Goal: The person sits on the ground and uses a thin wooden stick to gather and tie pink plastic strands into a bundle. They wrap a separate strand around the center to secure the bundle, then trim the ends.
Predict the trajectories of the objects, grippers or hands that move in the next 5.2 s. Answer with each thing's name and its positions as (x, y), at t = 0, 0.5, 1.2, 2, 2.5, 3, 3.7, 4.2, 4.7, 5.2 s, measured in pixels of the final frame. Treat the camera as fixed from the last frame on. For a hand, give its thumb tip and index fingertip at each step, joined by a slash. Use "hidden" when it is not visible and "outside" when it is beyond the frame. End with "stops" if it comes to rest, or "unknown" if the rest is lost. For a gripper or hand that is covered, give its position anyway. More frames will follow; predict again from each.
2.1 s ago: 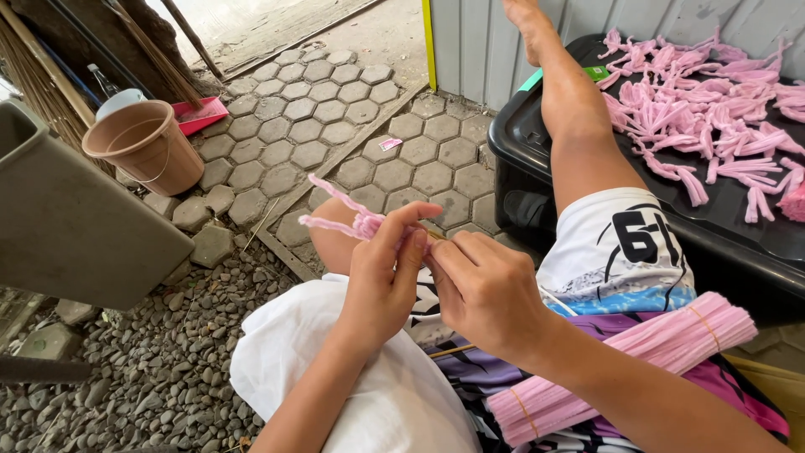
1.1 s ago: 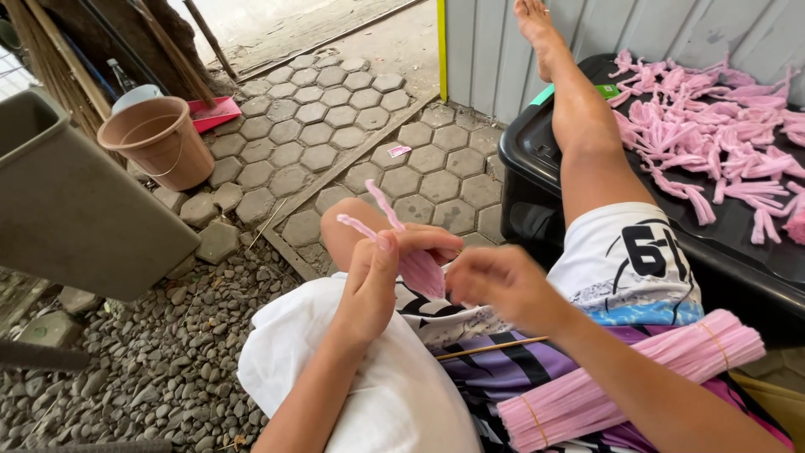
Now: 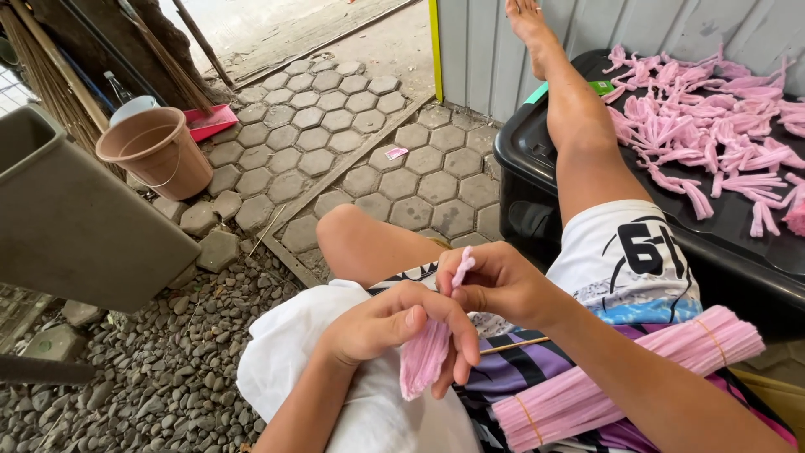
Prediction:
pink pipe-cleaner petal: (431, 337) (434, 241) (414, 260) (401, 250) (398, 249) (400, 248) (410, 258) (416, 270) (429, 273) (411, 253)
left hand: (424, 318)/(473, 359) (433, 259)/(430, 222) (441, 262)/(437, 250) (417, 243)/(412, 233) (418, 241)/(414, 231) (424, 244)/(419, 237) (442, 263)/(431, 250) (437, 258)/(434, 265) (434, 278)/(426, 276) (424, 247)/(406, 241)
right hand: (454, 296)/(448, 297) (469, 240)/(464, 239) (462, 260)/(460, 262) (442, 286)/(432, 285) (428, 270)/(424, 278) (424, 238)/(425, 239) (429, 256)/(432, 253) (437, 258)/(438, 256) (436, 280)/(440, 280) (433, 286)/(415, 275)

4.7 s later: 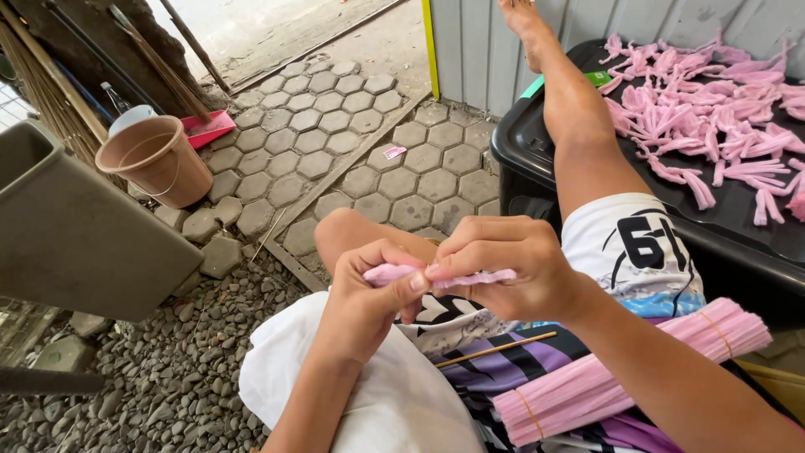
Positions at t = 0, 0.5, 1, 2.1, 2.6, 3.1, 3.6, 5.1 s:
pink pipe-cleaner petal: (421, 276) (404, 255) (407, 246) (425, 259) (427, 255) (702, 146) hidden hidden
left hand: (428, 280)/(420, 278) (417, 249)/(399, 243) (386, 225)/(397, 231) (412, 237)/(414, 256) (421, 253)/(420, 260) (466, 307)/(466, 276) (509, 427)/(553, 419) (454, 316)/(485, 322)
right hand: (427, 284)/(431, 283) (427, 289)/(410, 277) (420, 257)/(409, 256) (430, 256)/(421, 256) (440, 252)/(432, 255) (707, 152)/(701, 145) (604, 368)/(606, 371) (555, 358)/(564, 358)

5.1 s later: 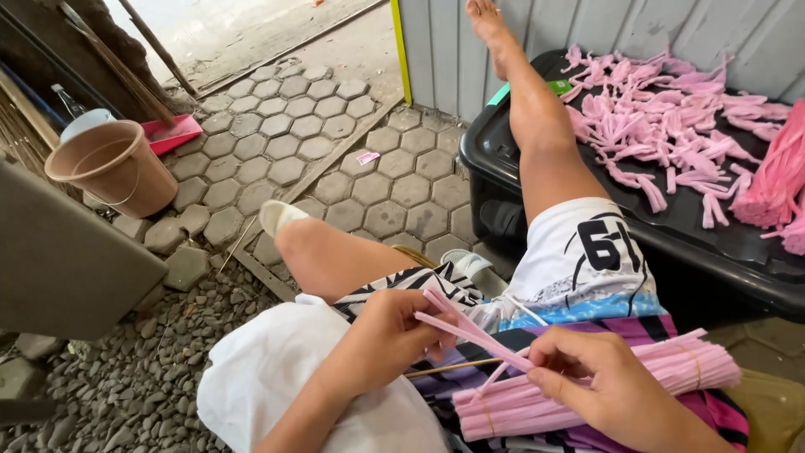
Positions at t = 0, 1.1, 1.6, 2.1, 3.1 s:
few long pink pipe cleaners: (541, 369) (429, 392) (422, 393) (421, 395) (355, 309)
left hand: (424, 335)/(455, 340) (382, 273)/(414, 294) (404, 287)/(398, 328) (409, 292)/(428, 322) (183, 271)/(213, 266)
right hand: (525, 374)/(533, 373) (435, 272)/(428, 258) (414, 283)/(418, 284) (419, 280)/(415, 275) (398, 310)/(389, 332)

